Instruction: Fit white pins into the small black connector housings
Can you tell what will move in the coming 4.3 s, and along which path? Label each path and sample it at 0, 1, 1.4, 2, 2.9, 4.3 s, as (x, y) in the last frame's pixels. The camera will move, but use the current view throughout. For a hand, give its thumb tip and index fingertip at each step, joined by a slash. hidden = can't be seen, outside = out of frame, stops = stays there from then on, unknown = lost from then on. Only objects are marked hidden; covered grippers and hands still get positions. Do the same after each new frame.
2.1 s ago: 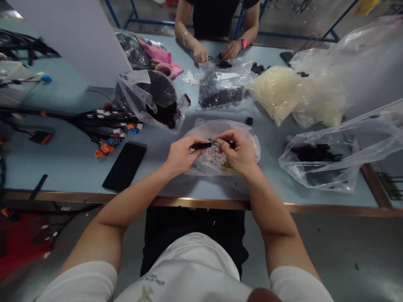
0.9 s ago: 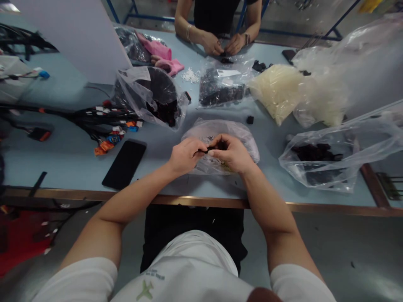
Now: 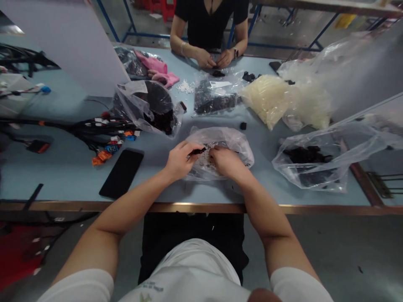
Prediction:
left hand: (198, 153)/(203, 148) (205, 155)/(202, 152) (206, 156)/(202, 152) (205, 158)/(203, 156) (202, 151)/(202, 149) (205, 156)/(201, 151)
right hand: (210, 157)/(210, 159) (208, 151)/(208, 152) (209, 153)/(206, 154) (211, 156)/(207, 159) (233, 130)/(220, 148) (210, 150)/(212, 153)

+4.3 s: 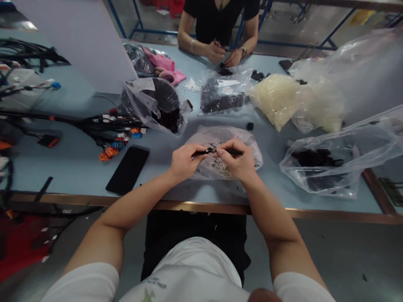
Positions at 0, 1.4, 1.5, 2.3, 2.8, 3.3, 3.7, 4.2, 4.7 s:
small black connector housing: (205, 151) (206, 152) (206, 151) (263, 122) (243, 124) stops
thin black insertion tool: (232, 151) (226, 158) (228, 157) (281, 134) (277, 130) (230, 161) (218, 156) hidden hidden
left hand: (211, 155)/(206, 150) (210, 156)/(208, 152) (210, 155)/(208, 151) (205, 151)/(201, 142) (188, 136)/(191, 133) (166, 131)/(174, 124) (168, 132)/(171, 127) (198, 149)/(197, 137) (210, 157)/(204, 144)
right hand: (216, 150)/(218, 152) (214, 156)/(213, 158) (216, 154)/(216, 157) (261, 129)/(258, 131) (270, 125)/(267, 124) (220, 158)/(214, 158) (217, 157)/(213, 155) (215, 155)/(217, 157) (216, 155)/(216, 155)

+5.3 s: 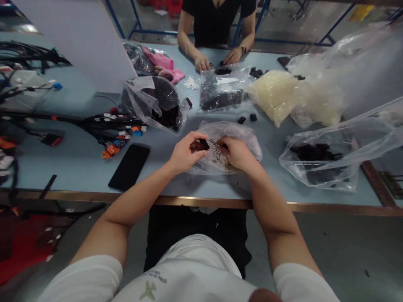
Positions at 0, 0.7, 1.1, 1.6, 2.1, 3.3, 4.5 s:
thin black insertion tool: (224, 146) (232, 144) (229, 146) (227, 147) (228, 145) (229, 143) (232, 142)
left hand: (210, 153)/(206, 139) (212, 154)/(206, 144) (213, 155)/(206, 145) (211, 155)/(209, 148) (213, 154)/(208, 149) (213, 154)/(208, 145) (214, 155)/(209, 146)
right hand: (220, 147)/(214, 145) (220, 140)/(217, 140) (210, 149)/(212, 147) (209, 153)/(213, 151) (210, 152)/(213, 144) (215, 145)/(215, 144) (218, 143)/(215, 141)

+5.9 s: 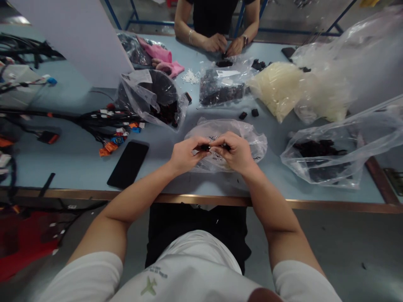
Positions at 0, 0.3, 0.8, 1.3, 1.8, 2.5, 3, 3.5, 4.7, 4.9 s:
thin black insertion tool: (225, 147) (223, 144) (224, 143) (227, 141) (231, 141) (232, 142) (231, 145) stops
right hand: (209, 146)/(212, 149) (207, 151)/(214, 149) (210, 147)/(213, 146) (212, 140)/(213, 142) (231, 131)/(221, 140) (218, 140)/(217, 143) stops

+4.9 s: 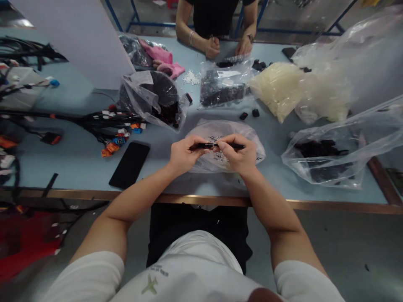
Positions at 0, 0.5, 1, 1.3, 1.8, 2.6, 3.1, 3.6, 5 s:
small black connector housing: (206, 146) (206, 146) (207, 148) (205, 145) (209, 144) (249, 112) stops
thin black insertion tool: (232, 146) (233, 146) (230, 148) (244, 143) (230, 147) (277, 124) (220, 155) hidden hidden
left hand: (212, 150)/(207, 144) (212, 150)/(207, 144) (212, 150)/(208, 145) (212, 149)/(207, 141) (213, 153)/(205, 140) (173, 121)/(179, 117) (171, 126)/(176, 121) (173, 127)/(175, 121) (212, 148)/(209, 141)
right hand: (218, 143)/(216, 146) (219, 142)/(217, 145) (216, 145)/(216, 150) (233, 132)/(223, 146) (216, 145)/(213, 143) (269, 117)/(263, 116) (218, 149)/(212, 151) (222, 149)/(214, 146) (221, 148)/(212, 145)

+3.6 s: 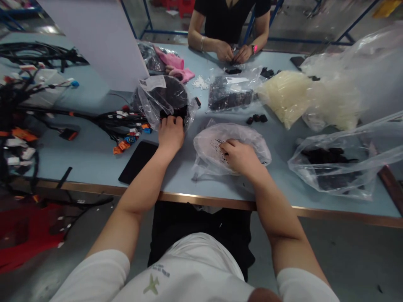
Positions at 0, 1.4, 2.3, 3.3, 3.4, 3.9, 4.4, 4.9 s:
small black connector housing: hidden (212, 145) (213, 148) (214, 154) (214, 152) (213, 150) (217, 150) (215, 144)
left hand: (182, 128)/(184, 123) (220, 149)/(216, 143) (220, 152)/(216, 146) (219, 154)/(216, 154) (219, 152)/(215, 152) (218, 150)/(213, 150) (216, 151)/(216, 153) (217, 148)/(210, 146)
right hand: (228, 151)/(220, 149) (228, 150)/(219, 147) (221, 146)/(219, 147) (216, 155)/(219, 150) (217, 153)/(218, 148) (216, 151)/(217, 146) (215, 151)/(217, 147) (222, 154)/(220, 154)

